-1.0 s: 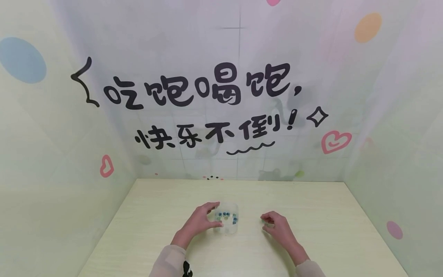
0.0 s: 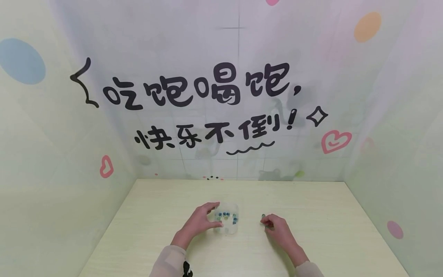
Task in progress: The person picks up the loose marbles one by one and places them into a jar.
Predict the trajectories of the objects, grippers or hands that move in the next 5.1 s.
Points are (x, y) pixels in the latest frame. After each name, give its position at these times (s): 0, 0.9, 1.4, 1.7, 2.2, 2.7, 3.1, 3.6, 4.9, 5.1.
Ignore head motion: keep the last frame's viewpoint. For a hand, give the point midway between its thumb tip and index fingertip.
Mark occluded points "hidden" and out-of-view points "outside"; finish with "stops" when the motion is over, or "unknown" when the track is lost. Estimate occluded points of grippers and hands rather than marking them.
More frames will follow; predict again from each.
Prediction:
pale glass marble: (262, 222) (260, 219) (258, 216) (254, 215) (247, 213) (240, 212) (236, 212) (232, 213) hidden hidden
right hand: (257, 226) (255, 222) (252, 219) (249, 218) (242, 215) (236, 214) (232, 214) (226, 214) (229, 214) (231, 214)

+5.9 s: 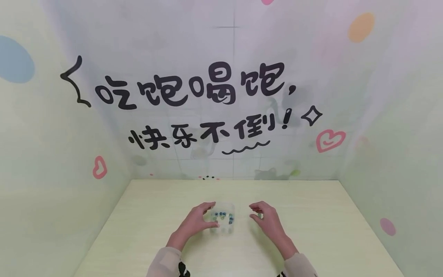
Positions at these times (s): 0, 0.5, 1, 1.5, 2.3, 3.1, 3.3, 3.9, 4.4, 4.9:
green glass marble: (261, 215) (261, 215) (261, 215) (261, 215) (259, 214) (259, 213) (259, 213) (254, 207) (244, 203) (237, 207)
right hand: (244, 211) (253, 209) (254, 210) (254, 213) (253, 214) (253, 214) (253, 213) (248, 206) (237, 203) (230, 206)

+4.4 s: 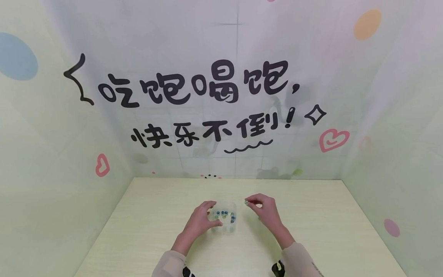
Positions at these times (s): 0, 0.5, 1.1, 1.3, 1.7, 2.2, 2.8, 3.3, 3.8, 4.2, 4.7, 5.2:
green glass marble: (246, 202) (239, 206) (234, 210) (234, 211) hidden hidden hidden hidden hidden hidden hidden hidden
right hand: (240, 202) (232, 206) (228, 209) (228, 209) (230, 209) (236, 209) (243, 209) (248, 209) (251, 210) (252, 211) (253, 214) (254, 217)

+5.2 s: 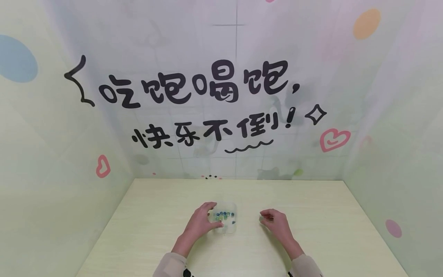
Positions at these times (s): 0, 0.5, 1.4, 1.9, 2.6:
green glass marble: (261, 219) (261, 219) (261, 218) (260, 217) (245, 208)
right hand: (254, 217) (255, 219) (254, 219) (253, 217) (240, 209)

